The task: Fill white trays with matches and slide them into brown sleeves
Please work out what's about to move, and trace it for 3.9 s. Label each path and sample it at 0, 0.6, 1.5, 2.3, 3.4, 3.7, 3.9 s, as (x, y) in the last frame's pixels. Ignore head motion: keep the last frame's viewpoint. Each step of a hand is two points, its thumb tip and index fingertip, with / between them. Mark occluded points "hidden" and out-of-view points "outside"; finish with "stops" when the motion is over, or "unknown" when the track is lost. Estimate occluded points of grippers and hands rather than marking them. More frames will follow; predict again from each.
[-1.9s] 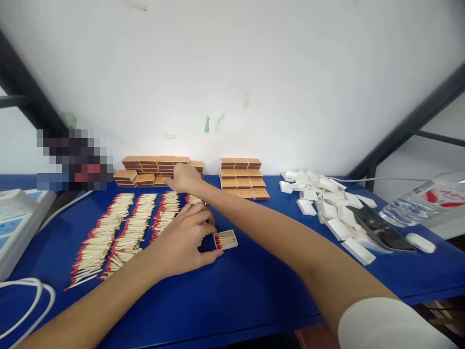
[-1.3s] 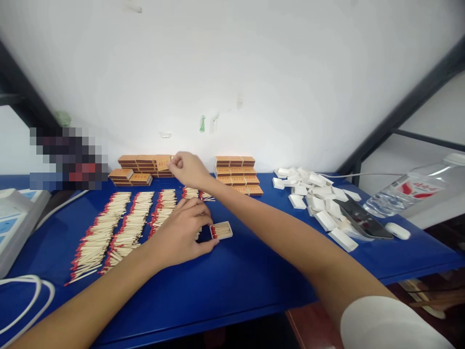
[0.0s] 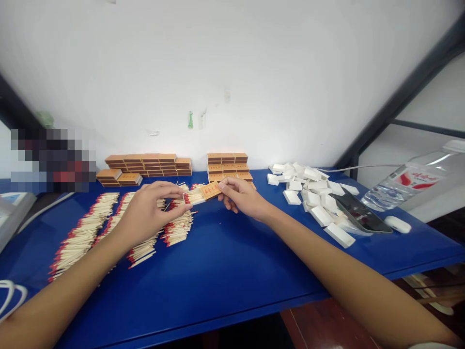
brown matchbox sleeve: (211, 191) (203, 195) (205, 184) (211, 167) (216, 166) stops
left hand: (192, 205)/(185, 198) (198, 209)/(189, 197) (192, 204)/(189, 191) (185, 200)/(187, 195) (190, 204)/(190, 197) (204, 234)/(203, 215) (200, 243)/(197, 233)
right hand: (215, 184)/(221, 192) (209, 189)/(205, 189) (210, 189)/(212, 180) (212, 169)/(207, 168) (255, 174)/(258, 178) (216, 236)/(217, 239) (207, 205)/(206, 204)

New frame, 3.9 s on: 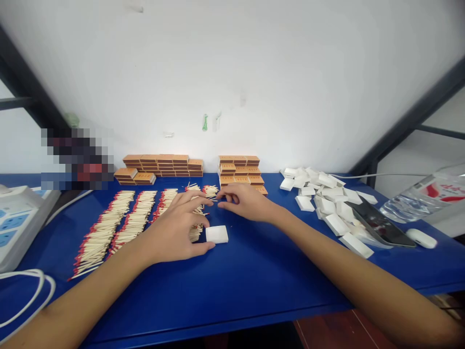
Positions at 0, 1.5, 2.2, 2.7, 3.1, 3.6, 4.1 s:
right hand: (219, 207)/(218, 205) (223, 215)/(225, 218) (215, 198)/(213, 195) (226, 207)/(226, 206) (224, 213)/(225, 216) (228, 210)/(228, 213) (228, 209)/(226, 210)

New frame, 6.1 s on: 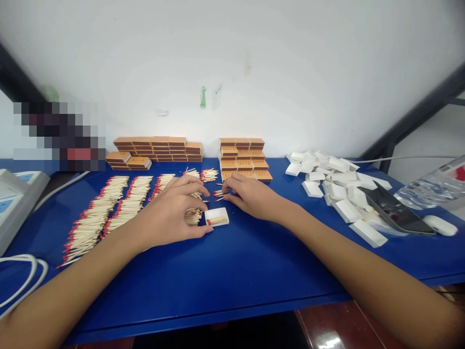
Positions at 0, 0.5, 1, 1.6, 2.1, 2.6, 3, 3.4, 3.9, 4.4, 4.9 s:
red-tipped match: hidden (221, 198) (221, 198) (221, 201) (222, 201) (222, 200) (222, 201) (222, 201) (216, 217) hidden hidden
red-tipped match: hidden hidden hidden hidden hidden hidden hidden hidden hidden (222, 197) (217, 205)
right hand: (225, 196)/(226, 196) (225, 195)/(225, 196) (226, 195)/(227, 198) (225, 198)/(226, 200) (224, 198)/(227, 200) (223, 199)/(226, 199) (223, 199)/(226, 199) (225, 198)/(229, 200) (220, 207)/(224, 210) (227, 194)/(228, 197) (224, 200)/(225, 204)

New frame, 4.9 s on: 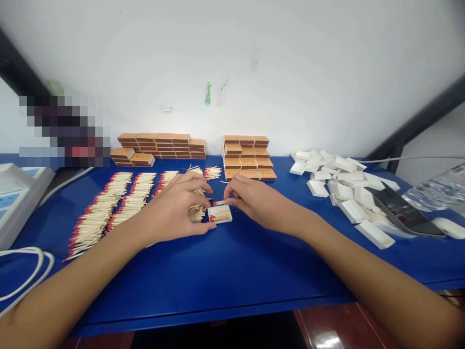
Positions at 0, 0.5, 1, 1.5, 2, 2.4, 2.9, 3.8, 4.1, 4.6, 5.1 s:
red-tipped match: (220, 203) (221, 200) (222, 212) hidden hidden hidden hidden hidden hidden hidden hidden
red-tipped match: hidden hidden hidden hidden hidden hidden (223, 195) (224, 195) (224, 196) (221, 214) hidden
right hand: (228, 197)/(229, 202) (230, 196)/(230, 201) (229, 193)/(227, 192) (226, 188)/(222, 185) (219, 184)/(217, 184) (224, 186)/(223, 189) (228, 193)/(227, 191) (227, 194)/(229, 195) (229, 192)/(231, 195) (221, 194)/(224, 197) (223, 187)/(224, 190)

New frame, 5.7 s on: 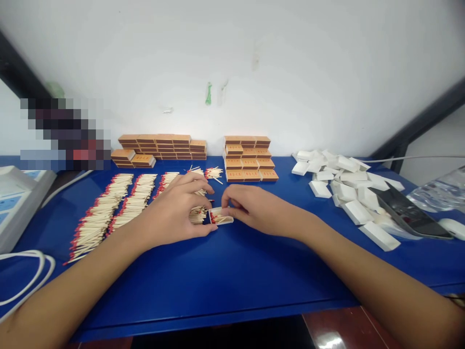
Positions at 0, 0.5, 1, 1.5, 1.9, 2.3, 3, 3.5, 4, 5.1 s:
red-tipped match: hidden hidden (220, 187) (221, 190) (223, 189) (223, 187) (224, 213) (222, 211) (222, 215) hidden
right hand: (224, 206)/(228, 209) (216, 182)/(219, 178) (227, 187)/(228, 187) (226, 195)/(229, 195) (230, 189)/(233, 191) (232, 188)/(234, 191) (233, 214)/(237, 214) (226, 212)/(227, 213) (228, 215)/(232, 219) (229, 196)/(234, 198)

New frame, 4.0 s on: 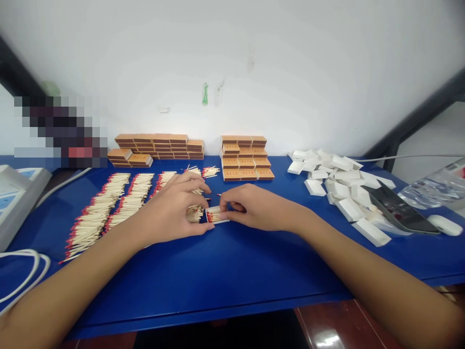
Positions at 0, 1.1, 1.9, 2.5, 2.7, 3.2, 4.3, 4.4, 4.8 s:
red-tipped match: hidden hidden hidden (220, 192) (222, 193) (222, 193) (220, 202) (219, 203) (218, 216)
red-tipped match: hidden hidden hidden (221, 189) (226, 189) (224, 191) (214, 198) stops
right hand: (225, 213)/(229, 217) (225, 195)/(230, 197) (216, 184)/(214, 180) (227, 189)/(228, 190) (230, 187)/(230, 188) (233, 191)/(234, 194) (229, 197)/(230, 201) (226, 201)/(228, 205) (218, 199)/(217, 199)

